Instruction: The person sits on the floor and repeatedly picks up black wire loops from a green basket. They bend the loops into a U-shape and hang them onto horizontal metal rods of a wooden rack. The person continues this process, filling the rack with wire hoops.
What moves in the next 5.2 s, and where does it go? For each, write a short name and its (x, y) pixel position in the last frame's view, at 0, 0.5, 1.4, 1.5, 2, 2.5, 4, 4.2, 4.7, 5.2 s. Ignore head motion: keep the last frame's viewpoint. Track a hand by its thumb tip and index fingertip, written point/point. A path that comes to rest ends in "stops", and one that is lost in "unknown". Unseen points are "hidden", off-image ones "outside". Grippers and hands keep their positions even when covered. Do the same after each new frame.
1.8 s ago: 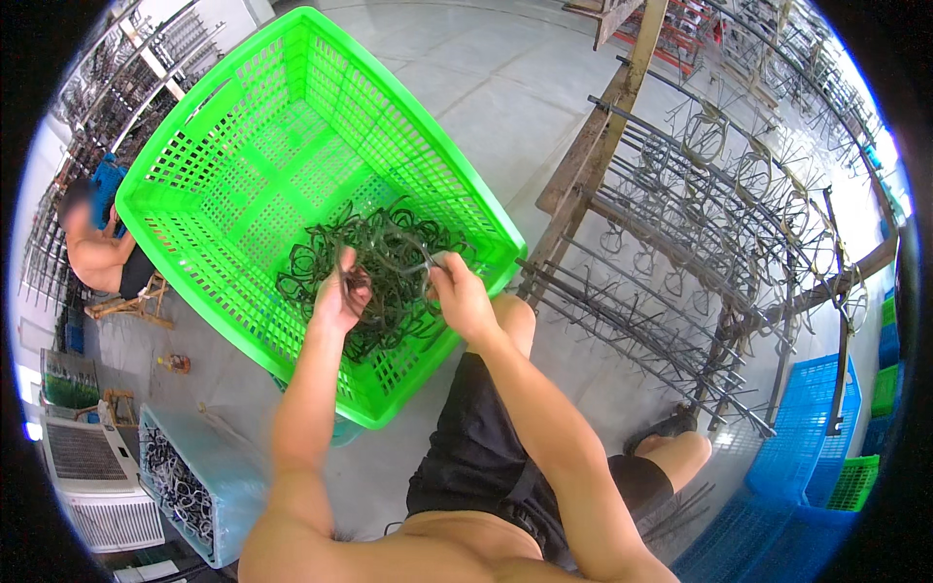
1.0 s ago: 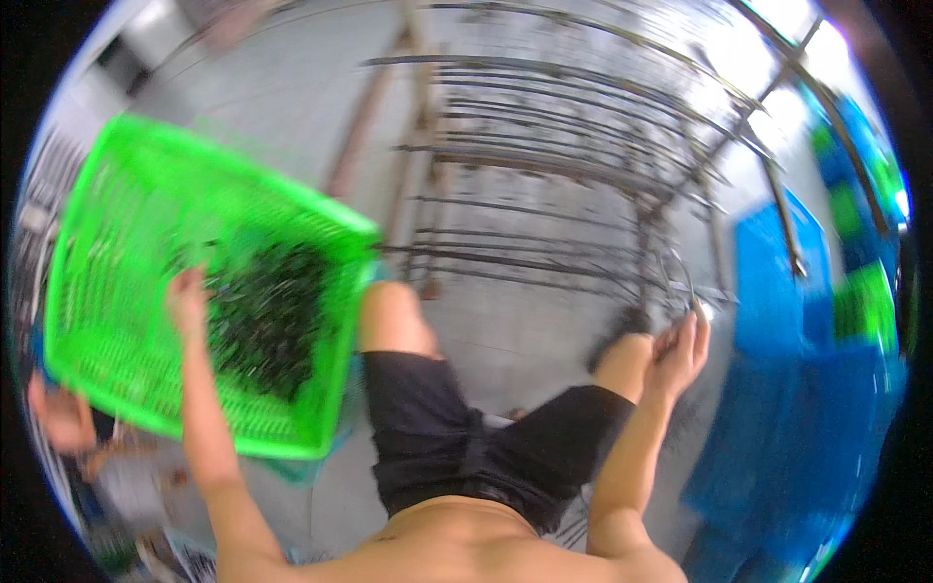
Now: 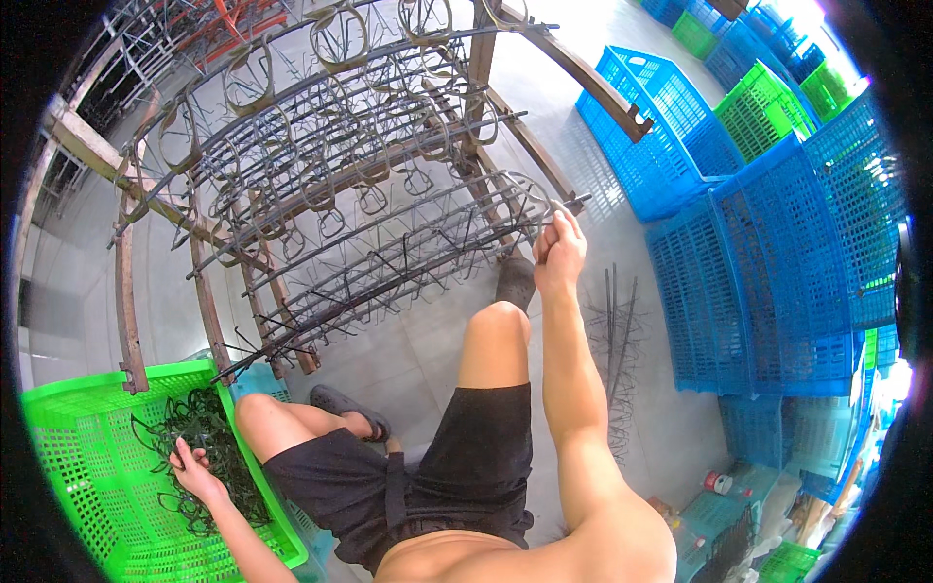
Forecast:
dark eyeglass frame: (531, 208) (532, 210) (531, 211) (530, 210) (548, 194) hidden (531, 211) stops
bunch of dark eyeglass frames: (168, 437) (222, 434) (167, 473) (169, 476) (184, 465) (192, 474) (281, 440) (289, 437) (298, 438) (320, 423)
left hand: (175, 441)/(182, 448) (233, 446)/(230, 450) (173, 465)/(177, 458) (170, 469)/(175, 460) (167, 499)/(172, 491) (170, 502)/(176, 496) (268, 491)/(278, 473) (271, 486)/(288, 475) (275, 470)/(289, 455) (296, 457)/(311, 442)
right hand: (558, 213)/(551, 204) (557, 212)/(550, 203) (551, 208)/(544, 202) (551, 207)/(544, 202) (566, 189)/(561, 184) (335, 327)/(320, 296) (497, 214)/(487, 210) (493, 214)/(484, 208) (469, 226)/(465, 216) (418, 321)/(414, 287)

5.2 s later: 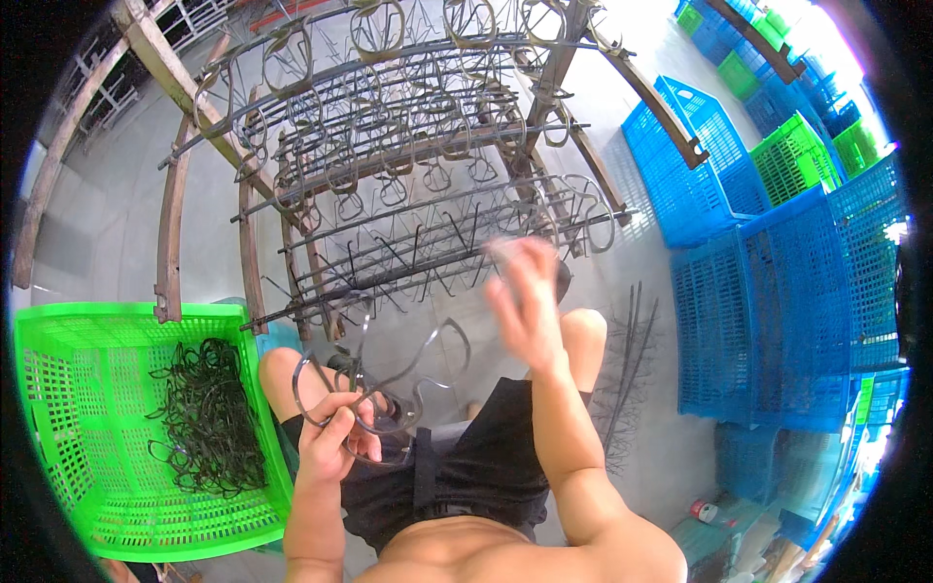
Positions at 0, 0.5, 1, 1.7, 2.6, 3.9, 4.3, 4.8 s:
bunch of dark eyeglass frames: (372, 382) (345, 405) (353, 398) (366, 408) (351, 416) (303, 419) (281, 420) (294, 417)
dark eyeglass frame: hidden hidden hidden hidden hidden (420, 245) (414, 250) (402, 250)
left hand: (340, 414)/(358, 400) (341, 417)/(343, 405) (352, 426)/(347, 407) (361, 434)/(363, 419) (351, 443)/(353, 428) (314, 428)/(307, 422) (274, 428)/(260, 397) (283, 426)/(288, 419)
right hand: (496, 291)/(498, 258) (505, 236)/(498, 230) (505, 228)/(494, 220) (478, 234)/(479, 222) (435, 299)/(448, 260) (437, 241)/(435, 235) (433, 243)/(428, 235) (416, 242)/(418, 231)

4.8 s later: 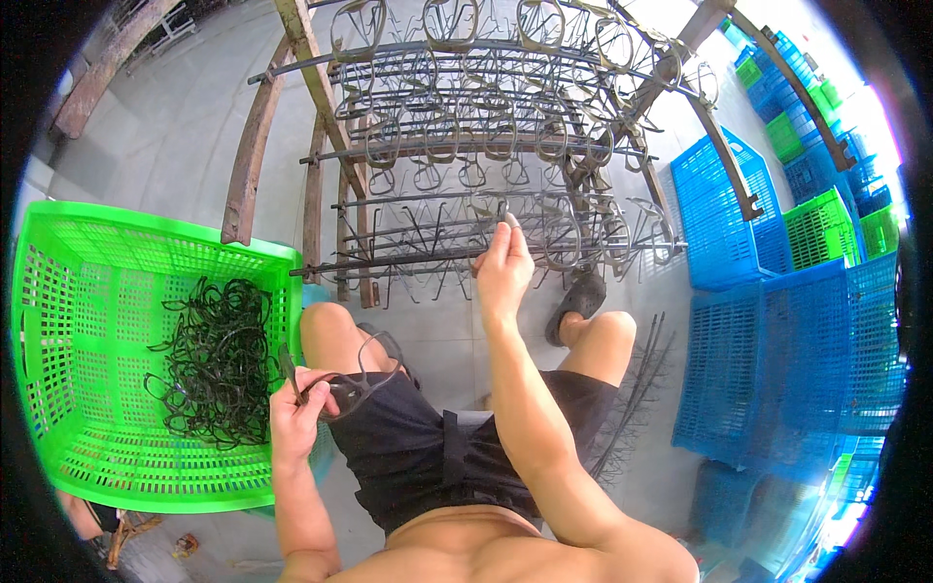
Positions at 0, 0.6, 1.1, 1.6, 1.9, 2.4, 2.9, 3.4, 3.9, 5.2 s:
bunch of dark eyeglass frames: (338, 376) (363, 350) (374, 352) (371, 351) (343, 349) (342, 330) (331, 351) hidden hidden hidden
dark eyeglass frame: hidden hidden hidden hidden hidden hidden hidden (316, 344) (328, 344) (372, 243)
left hand: (324, 384)/(330, 378) (346, 360)/(352, 350) (353, 351)/(362, 341) (359, 352)/(369, 345) (350, 341)/(362, 336) (367, 338)/(354, 317) (350, 363)/(328, 350) (334, 365)/(297, 340) (331, 357)/(321, 336) (340, 263)/(346, 257)
right hand: (502, 226)/(501, 217) (494, 229)/(500, 220) (491, 235)/(499, 219) (495, 263)/(514, 237) (438, 324)/(453, 274) (450, 260)/(456, 242) (448, 225)/(442, 221) (445, 235)/(455, 226) (434, 233)/(447, 218) (385, 252)/(392, 239)

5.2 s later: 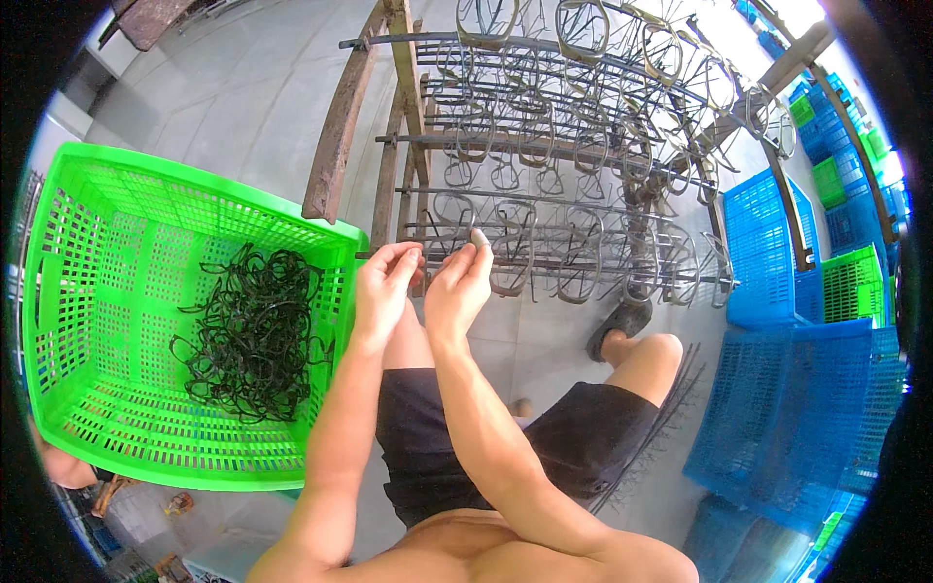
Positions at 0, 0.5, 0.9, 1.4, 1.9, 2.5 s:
dark eyeglass frame: (450, 236) (442, 239) (445, 240) (463, 253) hidden hidden
dark eyeglass frame: hidden hidden hidden hidden (320, 357) (531, 362)
left hand: (414, 252)/(420, 247) (411, 252)/(418, 251) (418, 256)/(424, 260) (344, 299)/(341, 287) (308, 376)/(296, 345) (300, 377)/(274, 362)
right hand: (464, 248)/(470, 235) (446, 246)/(457, 231) (448, 247)/(460, 230) (464, 270)/(470, 260) (407, 355)/(420, 337) (541, 371)/(540, 355)

